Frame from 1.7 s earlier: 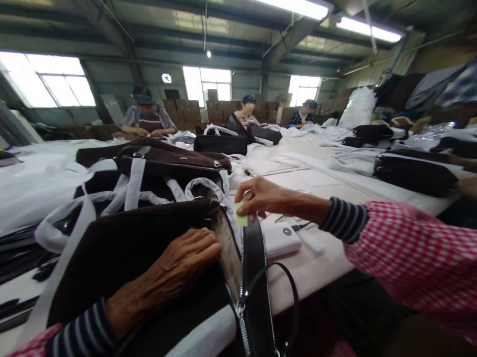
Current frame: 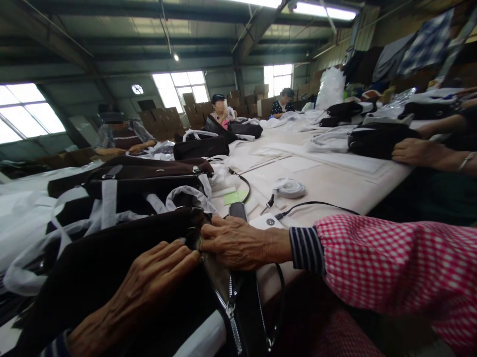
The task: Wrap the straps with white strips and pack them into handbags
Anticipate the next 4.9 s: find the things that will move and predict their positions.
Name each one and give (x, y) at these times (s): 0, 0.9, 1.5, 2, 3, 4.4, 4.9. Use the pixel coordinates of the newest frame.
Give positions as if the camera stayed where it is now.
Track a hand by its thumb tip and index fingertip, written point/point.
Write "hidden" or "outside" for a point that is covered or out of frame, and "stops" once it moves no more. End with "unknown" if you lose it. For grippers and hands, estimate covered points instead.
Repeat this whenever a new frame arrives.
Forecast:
black zippered handbag with white-wrapped handles: (153, 297) (166, 288) (173, 283) (168, 287) (170, 308) (174, 306) (174, 282)
coiled white-wrapped strap with metal clasps: (288, 188) (288, 188) (285, 190) (285, 188) (229, 209) (238, 207) (237, 206)
right hand: (213, 256)/(208, 254) (242, 214)/(227, 210) (282, 207)/(278, 210) (275, 207)/(269, 208) (221, 229)/(220, 233) (210, 234)/(199, 229) unknown

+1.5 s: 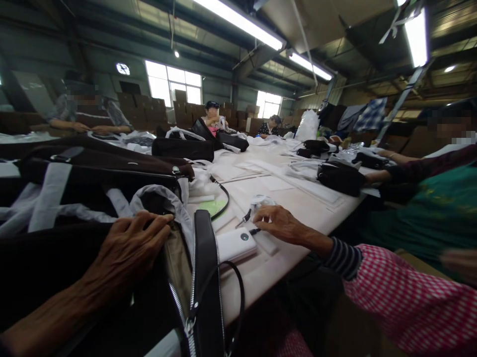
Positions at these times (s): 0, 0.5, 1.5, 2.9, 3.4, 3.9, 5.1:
black zippered handbag with white-wrapped handles: (119, 302) (112, 308) (107, 336) (114, 334) (122, 301) (130, 268) (98, 352)
coiled white-wrapped strap with metal clasps: (262, 206) (262, 205) (205, 219) (214, 217) (214, 216) (214, 215) (207, 216)
left hand: (155, 237)/(168, 234) (163, 232)/(163, 235) (157, 233)/(152, 245) (161, 244)/(165, 241) unknown
right hand: (258, 223)/(254, 225) (251, 222)/(245, 222) (194, 239)/(191, 243) (180, 244)/(168, 237) unknown

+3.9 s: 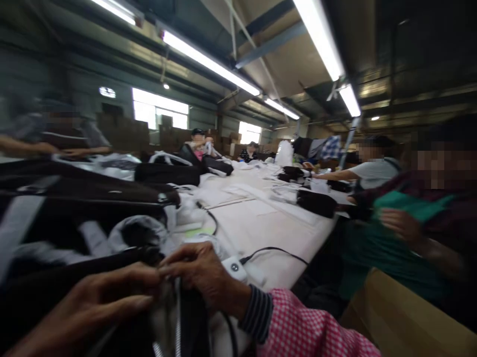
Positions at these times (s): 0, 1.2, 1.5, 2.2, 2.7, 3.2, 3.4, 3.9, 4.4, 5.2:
black zippered handbag with white-wrapped handles: (104, 322) outside outside outside outside outside outside outside outside outside
coiled white-wrapped strap with metal clasps: (203, 246) (196, 248) (190, 247) (190, 249) (203, 253) (193, 254) (194, 250) (192, 251) (197, 248) (197, 247)
left hand: (154, 299)/(162, 287) (149, 282)/(153, 283) (148, 280)/(151, 284) (149, 284)/(148, 295) (123, 297)/(133, 287) (121, 303)/(129, 291) (141, 289)/(143, 292) outside/(122, 328) (72, 351)/(115, 335) (117, 341)/outside
right hand: (154, 276)/(159, 270) (156, 275)/(160, 281) (152, 275)/(157, 280) (143, 283)/(150, 289) (201, 248)/(200, 251) (193, 269)/(187, 272) (190, 269)/(187, 274) (167, 275)/(164, 279) (161, 285)/(162, 286) (161, 285)/(160, 284)

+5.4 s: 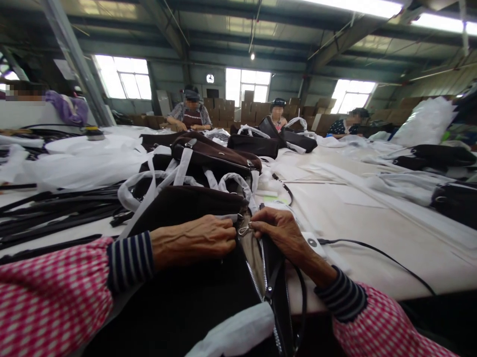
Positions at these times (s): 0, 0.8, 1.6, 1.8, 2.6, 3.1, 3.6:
black zippered handbag with white-wrapped handles: (201, 280) (204, 266) (200, 268) (202, 267) (204, 253) (204, 249) (202, 280)
coiled white-wrapped strap with metal clasps: (276, 210) (276, 208) (275, 209) (275, 209) (278, 209) (282, 208) (284, 218)
left hand: (229, 245)/(229, 254) (248, 218)/(248, 226) (246, 224)/(248, 232) (246, 225)/(248, 233) (257, 220)/(250, 229) (262, 215)/(255, 226) (238, 275)/(271, 290)
right hand: (251, 223)/(251, 222) (252, 222)/(253, 222) (249, 224)/(250, 225) (249, 226)/(249, 227) (250, 219)/(253, 224) (255, 213)/(256, 219) (287, 216)/(288, 209)

